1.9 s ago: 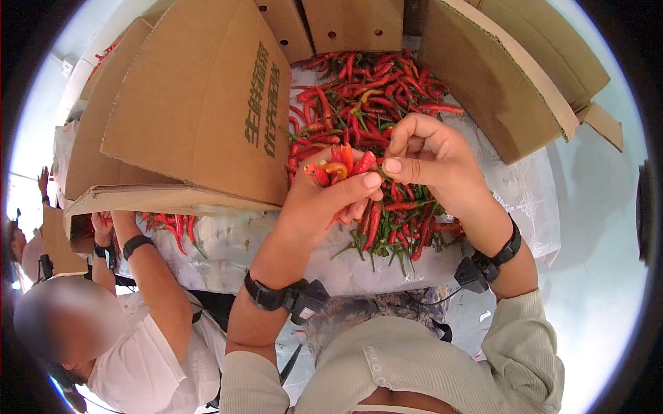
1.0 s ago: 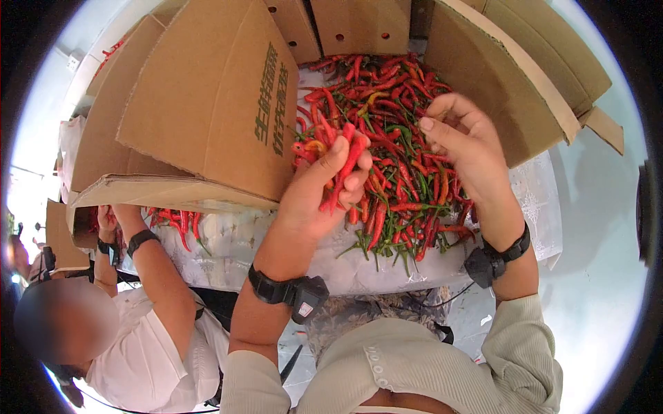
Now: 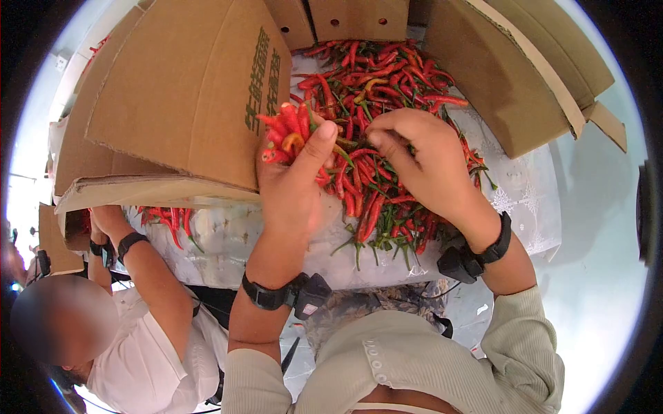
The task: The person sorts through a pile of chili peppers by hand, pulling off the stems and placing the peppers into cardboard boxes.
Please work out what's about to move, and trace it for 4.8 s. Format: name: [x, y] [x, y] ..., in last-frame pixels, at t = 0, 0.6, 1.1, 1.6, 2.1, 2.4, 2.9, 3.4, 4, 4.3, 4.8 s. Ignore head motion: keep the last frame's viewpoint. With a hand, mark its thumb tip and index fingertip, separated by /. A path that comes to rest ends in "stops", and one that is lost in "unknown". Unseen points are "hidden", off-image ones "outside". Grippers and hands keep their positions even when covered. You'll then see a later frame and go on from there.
bunch of red chili peppers: [292, 135] [296, 133] [303, 134] [298, 138] [291, 133] [316, 140] [297, 130] [295, 130] [308, 127] [337, 135] [309, 130]
red chili pepper with pale blemish: hidden [400, 117] [362, 139] [359, 146] [360, 141] [361, 136] [463, 78] [548, 52] hidden hidden hidden
red chili pepper: hidden hidden hidden hidden hidden hidden hidden hidden [435, 129] [401, 154] hidden
left hand: [326, 127]/[320, 122] [336, 129]/[324, 125] [359, 141]/[338, 113] [349, 146]/[335, 121] [319, 122]/[337, 114] [363, 144]/[365, 132] [323, 122]/[329, 119] [321, 125]/[328, 129] [334, 125]/[335, 127] [372, 142]/[364, 137] [338, 131]/[334, 119]
right hand: [378, 144]/[375, 137] [402, 124]/[395, 120] [381, 162]/[389, 159] [373, 180]/[375, 171] [374, 177]/[374, 176] [377, 173]/[378, 175] [479, 119]/[482, 98] [591, 67]/[593, 59] [438, 121]/[441, 116] [417, 134]/[412, 134] [399, 128]/[411, 115]

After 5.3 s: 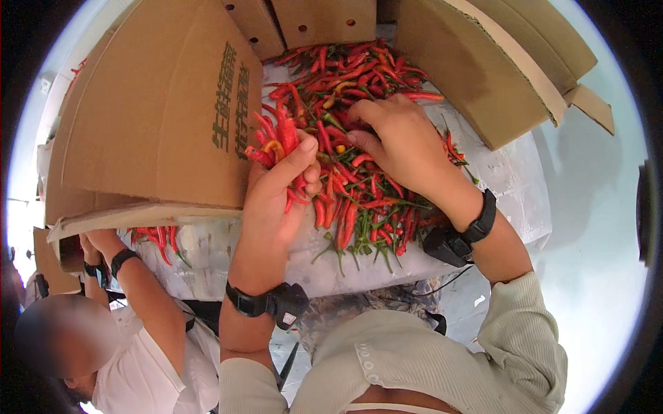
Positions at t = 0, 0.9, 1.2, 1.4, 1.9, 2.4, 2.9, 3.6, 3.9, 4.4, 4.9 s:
bunch of red chili peppers: [277, 143] [264, 145] [257, 149] [256, 154] [96, 366] [182, 329] [271, 148] [258, 156] [254, 151] [254, 149] [254, 143]
red chili pepper: hidden hidden hidden hidden hidden [340, 111] [303, 164] hidden hidden hidden hidden
red chili pepper: hidden hidden hidden hidden hidden hidden hidden hidden [338, 112] [285, 141] hidden
left hand: [306, 144]/[303, 138] [310, 142]/[299, 132] [300, 147]/[288, 129] [308, 148]/[294, 138] [84, 334]/[80, 332] [209, 286]/[210, 276] [298, 141]/[296, 135] [283, 136]/[287, 133] [279, 142]/[282, 132] [273, 139]/[280, 134] [284, 142]/[281, 125]
right hand: [360, 137]/[361, 120] [346, 162]/[347, 137] [343, 178]/[347, 155] [346, 171]/[348, 151] [368, 133]/[374, 123] [363, 130]/[371, 125] [349, 139]/[360, 131] [339, 151]/[343, 137] [364, 127]/[361, 114] [343, 162]/[347, 147] [366, 112]/[364, 105]

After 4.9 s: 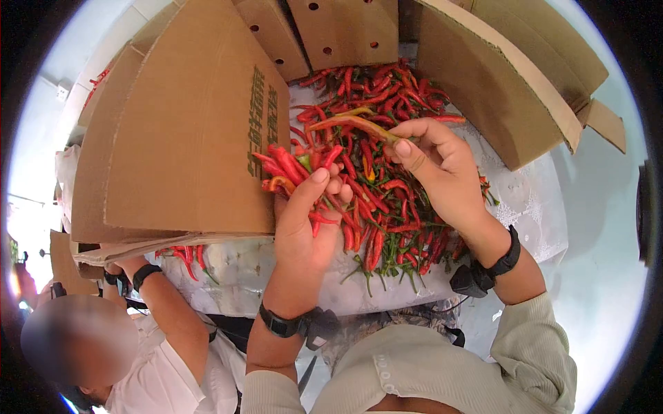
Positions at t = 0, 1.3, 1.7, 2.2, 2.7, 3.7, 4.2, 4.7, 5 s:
long orange-green chili pepper: [352, 122] [408, 157] [394, 175] [388, 174] hidden hidden hidden hidden hidden
orange chili pepper: hidden hidden hidden hidden [456, 206] [456, 206] [437, 165] [383, 195] [386, 208]
left hand: [320, 172]/[315, 154] [415, 176]/[394, 152] [399, 183]/[394, 169] [382, 176]/[378, 163] [319, 151]/[325, 155] [338, 160]/[339, 158] [345, 164]/[351, 168] [370, 171]/[383, 167] [380, 183]/[393, 183]
right hand: [398, 145]/[395, 136] [420, 159]/[420, 146] [407, 169]/[413, 167] [420, 166]/[412, 154] unknown

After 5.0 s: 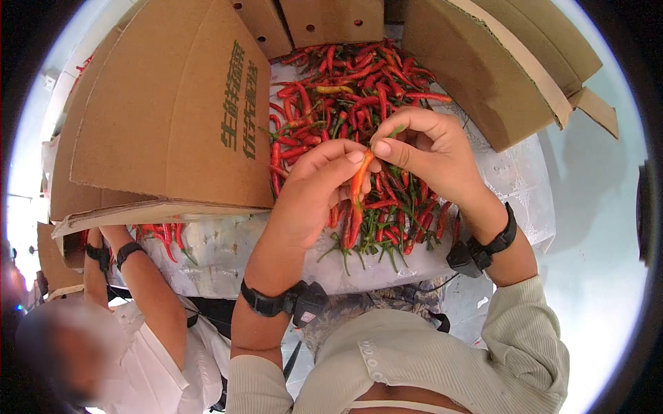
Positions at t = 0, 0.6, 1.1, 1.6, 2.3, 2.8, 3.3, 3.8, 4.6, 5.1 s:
orange chili pepper: [360, 176] [360, 196] [362, 181] hidden hidden hidden hidden hidden hidden hidden
bunch of red chili peppers: hidden hidden hidden hidden [371, 107] [317, 139] [313, 135] [318, 155] [325, 152] [334, 157]
left hand: [355, 152]/[369, 154] [357, 163]/[372, 162] [348, 156]/[359, 145] [313, 130]/[316, 136] [316, 130]/[324, 141] [313, 129]/[330, 131] [337, 132]/[338, 130] [295, 124]/[329, 133] [361, 149]/[353, 137] [368, 169]/[367, 163]
right hand: [378, 149]/[376, 144] [384, 146]/[380, 158] [393, 169]/[388, 140] unknown

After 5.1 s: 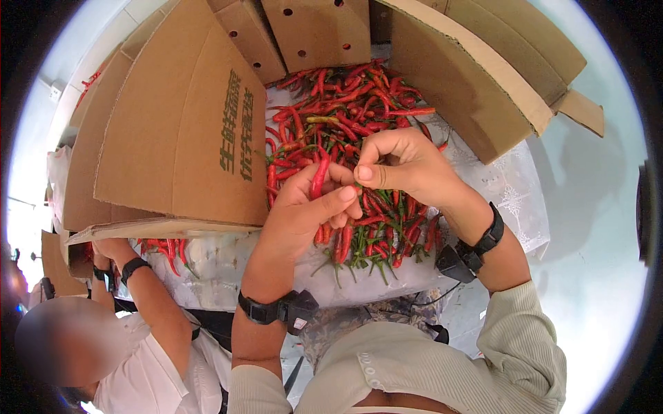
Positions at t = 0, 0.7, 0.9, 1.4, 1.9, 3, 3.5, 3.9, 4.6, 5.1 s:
bunch of red chili peppers: [320, 178] [307, 165] [302, 165] [276, 171] [313, 175] [300, 168] [290, 168] [297, 174] [296, 179] [291, 171]
red chili pepper: [354, 126] [347, 126] [352, 110] [329, 155] [339, 175] hidden hidden hidden hidden hidden
red chili pepper: hidden hidden hidden hidden hidden [377, 107] [317, 160] [305, 181] hidden hidden
thin red chili pepper: hidden hidden hidden hidden hidden hidden hidden hidden [340, 132] [317, 156]
left hand: [350, 188]/[351, 183] [321, 162]/[324, 162] [326, 161]/[322, 158] [279, 151]/[294, 149] [349, 174]/[346, 171] [314, 156]/[323, 164] [294, 155]/[311, 150] [294, 155]/[319, 153] [280, 143]/[294, 147] [324, 159]/[316, 148]
right hand: [357, 175]/[368, 180] [362, 141]/[362, 123] [363, 131]/[367, 118] [362, 145]/[358, 134] [355, 166]/[364, 165] [380, 117]/[381, 106] [352, 171]/[354, 158] [381, 130]/[385, 120] [355, 139]/[364, 131] [339, 165]/[338, 160]

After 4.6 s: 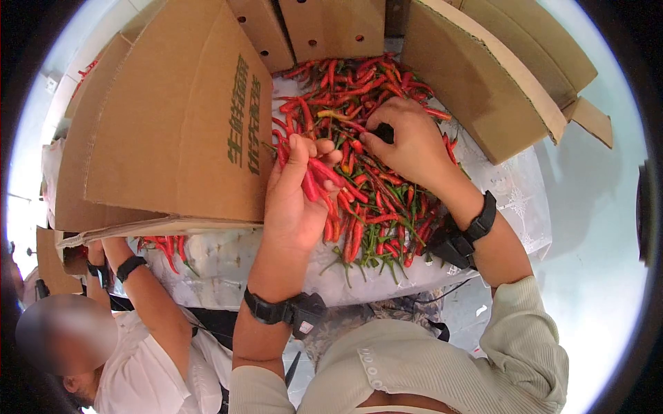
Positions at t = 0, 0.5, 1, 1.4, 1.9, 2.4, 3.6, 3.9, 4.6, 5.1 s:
bunch of red chili peppers: [311, 174] [306, 165] [313, 168] [309, 164] [304, 163] [316, 165] [299, 167] [300, 170] [284, 166] [282, 166]
thin red chili pepper: [354, 126] [336, 151] [323, 150] [316, 139] hidden hidden hidden hidden hidden hidden
brownish-red chili pepper: hidden hidden hidden [417, 113] [378, 97] [399, 120] hidden hidden hidden hidden
left hand: [294, 135]/[308, 140] [343, 155]/[333, 142] [337, 161]/[337, 154] [324, 156]/[327, 138] [326, 148]/[323, 144] [337, 150]/[338, 151] [305, 142]/[310, 149] [309, 143]/[314, 152] [300, 143]/[297, 142] [297, 144]/[293, 144]
right hand: [370, 135]/[378, 127] [360, 162]/[358, 156] [360, 183]/[364, 169] [411, 125]/[412, 111] [384, 113]/[381, 96] [385, 135]/[374, 120] [414, 106]/[413, 110] [407, 117]/[411, 106] [352, 204]/[361, 182] [355, 183]/[366, 167]

